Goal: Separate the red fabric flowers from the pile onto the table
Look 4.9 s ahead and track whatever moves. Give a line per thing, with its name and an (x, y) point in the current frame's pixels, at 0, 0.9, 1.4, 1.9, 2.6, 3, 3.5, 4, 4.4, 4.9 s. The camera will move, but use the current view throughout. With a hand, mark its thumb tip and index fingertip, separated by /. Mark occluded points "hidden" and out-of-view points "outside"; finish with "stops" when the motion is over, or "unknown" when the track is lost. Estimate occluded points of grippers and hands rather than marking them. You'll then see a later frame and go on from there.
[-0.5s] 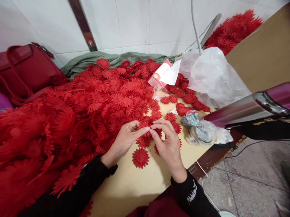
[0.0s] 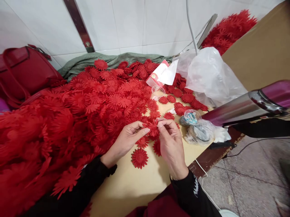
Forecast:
stack of red fabric flowers: (151, 127) (147, 125) (166, 120) (155, 123) (157, 126) (156, 125) (145, 123) (150, 124) (140, 118) (142, 122)
right hand: (160, 123)/(160, 125) (149, 129)/(149, 127) (164, 121)/(164, 123) (159, 124)/(156, 123) (159, 125)/(162, 115) (158, 123)/(164, 115) (149, 128)/(155, 122) (159, 123)/(159, 125) (164, 110)/(161, 104) (143, 127)/(144, 125)

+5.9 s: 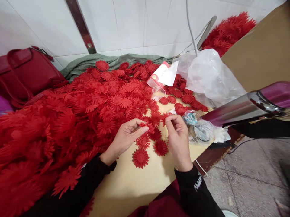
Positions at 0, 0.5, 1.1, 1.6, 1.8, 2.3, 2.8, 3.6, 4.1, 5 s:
stack of red fabric flowers: (147, 126) (135, 121) (143, 124) (146, 122) (146, 123) (145, 126) (95, 94) (136, 123) hidden hidden
stack of red fabric flowers: hidden hidden hidden hidden hidden hidden hidden hidden (140, 144) (141, 115)
left hand: (149, 127)/(147, 127) (137, 116)/(140, 118) (142, 123)/(146, 121) (147, 123)/(147, 123) (148, 124)/(145, 127) (148, 126)/(145, 129) (98, 89)/(96, 98) (142, 118)/(132, 127) unknown
right hand: (166, 118)/(165, 123) (141, 117)/(130, 110) (149, 123)/(148, 123) (153, 124)/(150, 122) (151, 126)/(147, 124) (168, 119)/(171, 121) (144, 127)/(137, 122) (162, 127)/(165, 128) (138, 149)/(134, 142) (146, 113)/(146, 117)

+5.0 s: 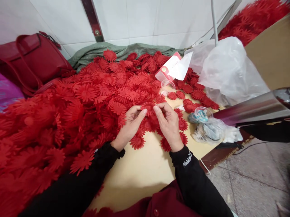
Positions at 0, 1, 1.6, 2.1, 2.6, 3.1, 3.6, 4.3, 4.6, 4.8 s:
stack of red fabric flowers: (149, 109) (145, 111) (165, 103) (152, 110) (150, 113) (165, 108) (151, 109) (147, 112) (153, 110) (154, 112)
left hand: (148, 110)/(146, 112) (150, 112)/(145, 117) (146, 112)/(142, 108) (149, 114)/(151, 112) (151, 114)/(146, 118) (141, 108)/(135, 104) (151, 113)/(149, 114) (148, 112)/(141, 119) (152, 115)/(149, 118) (152, 116)/(148, 119)
right hand: (155, 107)/(154, 111) (150, 113)/(148, 111) (171, 104)/(171, 102) (155, 112)/(160, 106) (153, 113)/(153, 113) (168, 105)/(168, 105) (153, 115)/(154, 112) (149, 118)/(148, 114) (154, 113)/(155, 107) (156, 111)/(159, 108)

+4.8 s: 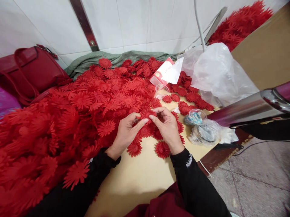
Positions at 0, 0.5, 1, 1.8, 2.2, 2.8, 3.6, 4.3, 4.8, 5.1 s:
stack of red fabric flowers: (149, 116) (157, 110) (145, 115) (148, 116) (145, 115) (149, 117) (147, 115) (135, 112) (139, 113) (143, 117)
left hand: (146, 120)/(143, 123) (132, 115)/(120, 95) (146, 118)/(141, 122) (146, 117)/(144, 121) (145, 115)/(141, 119) (148, 119)/(148, 117) (143, 117)/(142, 115) (138, 113)/(137, 107) (142, 113)/(138, 119) (145, 117)/(138, 124)
right hand: (150, 115)/(153, 112) (160, 109)/(161, 108) (149, 117)/(150, 115) (170, 106)/(169, 110) (157, 114)/(152, 112) (151, 115)/(150, 117) (171, 107)/(167, 109) (159, 111)/(159, 109) (153, 117)/(146, 111) (147, 119)/(144, 119)

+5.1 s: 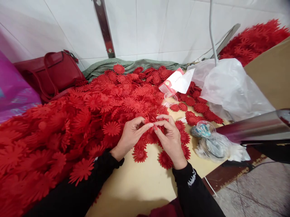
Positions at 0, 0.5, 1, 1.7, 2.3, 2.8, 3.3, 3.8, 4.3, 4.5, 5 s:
stack of red fabric flowers: (151, 124) (163, 119) (155, 120) (151, 121) hidden hidden hidden hidden hidden hidden hidden
stack of red fabric flowers: hidden hidden hidden hidden (157, 121) (154, 120) (155, 123) (168, 121) (154, 120) (155, 121) (154, 124)
left hand: (153, 124)/(146, 130) (148, 117)/(146, 124) (149, 121)/(146, 113) (131, 111)/(115, 95) (153, 122)/(150, 118) (151, 119)/(145, 124) (153, 122)/(154, 124) (135, 111)/(126, 101) (151, 119)/(151, 120) (153, 119)/(146, 124) (158, 126)/(150, 128)
right hand: (154, 126)/(152, 126) (166, 120)/(164, 119) (162, 124)/(157, 121) (158, 122)/(152, 116) (156, 124)/(158, 112) (153, 127)/(161, 112) (159, 123)/(158, 123) (175, 115)/(175, 117) (168, 117)/(157, 120) (160, 123)/(163, 115) (156, 125)/(155, 127)

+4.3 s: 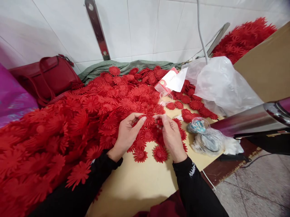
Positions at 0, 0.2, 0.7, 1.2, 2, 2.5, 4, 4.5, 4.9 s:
stack of red fabric flowers: (150, 119) (151, 120) (150, 122) (143, 117) (131, 105) hidden hidden hidden hidden
stack of red fabric flowers: hidden hidden hidden hidden hidden (146, 107) (153, 110) (144, 113) (145, 112)
left hand: (147, 118)/(147, 119) (149, 118)/(143, 123) (153, 124)/(146, 127) (140, 112)/(140, 121) (128, 103)/(125, 106) (142, 113)/(140, 103) (130, 109)/(123, 100) (144, 113)/(138, 119) (145, 114)/(141, 118)
right hand: (163, 116)/(153, 119) (155, 121)/(158, 114) (152, 123)/(151, 125) (145, 112)/(148, 117) (159, 90)/(160, 93) (146, 110)/(150, 101) (152, 111)/(155, 106) (144, 117)/(147, 107) (150, 111)/(151, 114)

